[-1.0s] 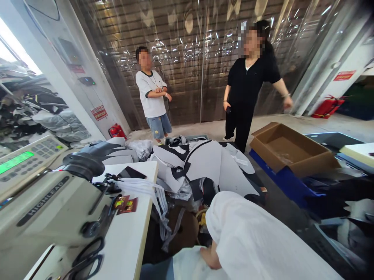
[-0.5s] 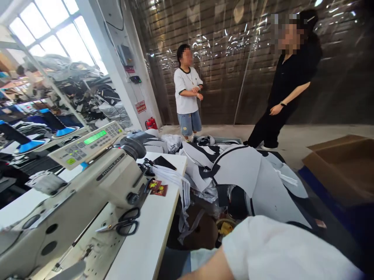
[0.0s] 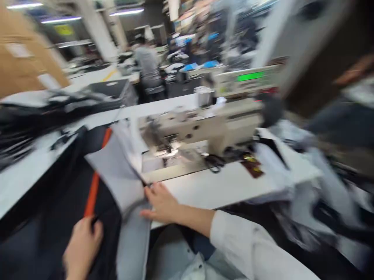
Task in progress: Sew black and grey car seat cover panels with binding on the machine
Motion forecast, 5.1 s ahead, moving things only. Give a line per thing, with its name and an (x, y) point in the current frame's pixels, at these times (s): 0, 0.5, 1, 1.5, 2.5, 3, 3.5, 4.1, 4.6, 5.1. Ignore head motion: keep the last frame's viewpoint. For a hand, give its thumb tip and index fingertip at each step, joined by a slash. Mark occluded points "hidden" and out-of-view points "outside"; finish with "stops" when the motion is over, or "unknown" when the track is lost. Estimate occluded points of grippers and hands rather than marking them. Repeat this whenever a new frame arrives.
black and grey seat cover with orange stripe: (96, 198) (70, 236) (70, 224) (68, 228) (74, 228) (68, 225) (57, 250) (70, 233) (100, 217) (108, 224)
left hand: (117, 206)/(114, 201) (101, 228)/(108, 224) (147, 207)/(150, 186) (121, 205)/(119, 216) (141, 211)/(135, 222) (127, 213)/(130, 219) (84, 204)/(90, 201) unknown
right hand: (138, 222)/(144, 191) (155, 188)/(150, 186) (140, 187)/(143, 171) (136, 173)/(127, 187) (133, 179)/(131, 186) (105, 208)/(102, 190) (126, 250)/(110, 239) (130, 207)/(117, 205) (150, 177)/(139, 175) (156, 172)/(155, 174)

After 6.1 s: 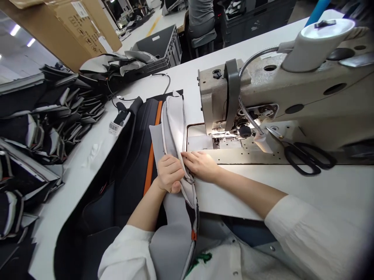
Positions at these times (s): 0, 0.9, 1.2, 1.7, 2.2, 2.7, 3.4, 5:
black and grey seat cover with orange stripe: (146, 187) (150, 181) (156, 178) (159, 190) (161, 190) (159, 184) (159, 181) (176, 171)
left hand: (181, 181)/(181, 179) (185, 159)/(193, 151) (188, 165)/(198, 159) (183, 164)/(196, 165) (182, 166)/(192, 170) (189, 165)/(198, 158) (191, 163)/(202, 157) (209, 154)/(214, 153)
right hand: (187, 164)/(184, 160) (199, 168)/(198, 170) (204, 174)/(202, 176) (211, 158)/(205, 152) (205, 160)/(196, 149) (209, 160)/(206, 143) (206, 173)/(201, 171) (226, 162)/(218, 158)

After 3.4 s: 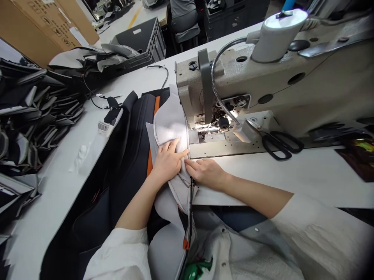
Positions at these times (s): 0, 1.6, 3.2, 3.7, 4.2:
black and grey seat cover with orange stripe: (146, 179) (163, 167) hidden hidden (169, 150)
left hand: (179, 157)/(189, 151) (195, 147)/(201, 146) unknown
right hand: (194, 166)/(189, 165) (211, 154)/(204, 151) (332, 250)/(334, 246) unknown

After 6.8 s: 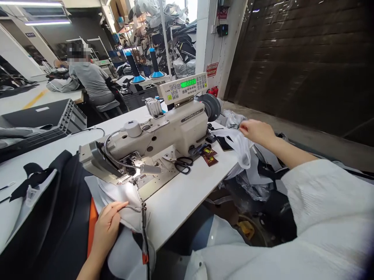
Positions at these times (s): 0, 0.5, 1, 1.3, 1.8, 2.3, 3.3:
black and grey seat cover with orange stripe: (91, 233) (89, 239) (91, 230) (96, 224) (103, 209) (103, 210) (92, 230)
bundle of white binding strips: (241, 146) (240, 155) (240, 164) (235, 154) (234, 156) (233, 159) (235, 152)

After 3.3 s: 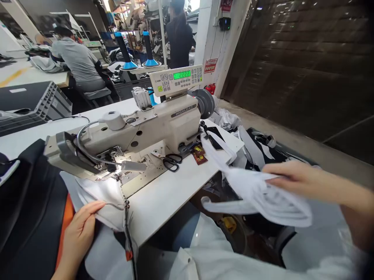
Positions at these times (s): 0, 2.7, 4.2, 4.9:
black and grey seat cover with orange stripe: (64, 229) (44, 245) (59, 256) (63, 255)
white striped binding piece: (269, 194) (155, 208) (150, 203) (145, 206)
left hand: (95, 217)/(104, 208) (122, 200)/(115, 176) (122, 194)/(127, 187) (111, 190)/(116, 181)
right hand: (265, 180)/(273, 186) (138, 201)/(130, 198) (125, 183)/(121, 181) (123, 197)/(118, 179)

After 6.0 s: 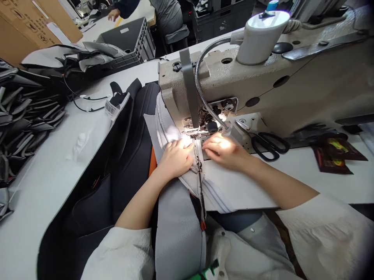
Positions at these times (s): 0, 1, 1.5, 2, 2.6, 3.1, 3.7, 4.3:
black and grey seat cover with orange stripe: (149, 175) (150, 179) (149, 162) (153, 164) (150, 179) (147, 177) (145, 185) (145, 175)
white striped binding piece: (222, 187) (226, 187) (228, 184) (223, 187) (237, 187) (230, 189) (234, 191) (235, 188)
left hand: (188, 154)/(194, 144) (192, 151)/(193, 148) (187, 147)/(188, 154) (191, 153)/(191, 153) (192, 158)/(191, 158) (190, 158)/(193, 156) (193, 158)/(194, 153) (190, 151)/(195, 151)
right hand: (206, 152)/(199, 150) (201, 147)/(194, 141) (207, 150)/(202, 152) (205, 152)/(200, 153) (207, 149)/(199, 145) (206, 150)/(200, 149) (202, 152)/(198, 146) (203, 149)/(196, 144)

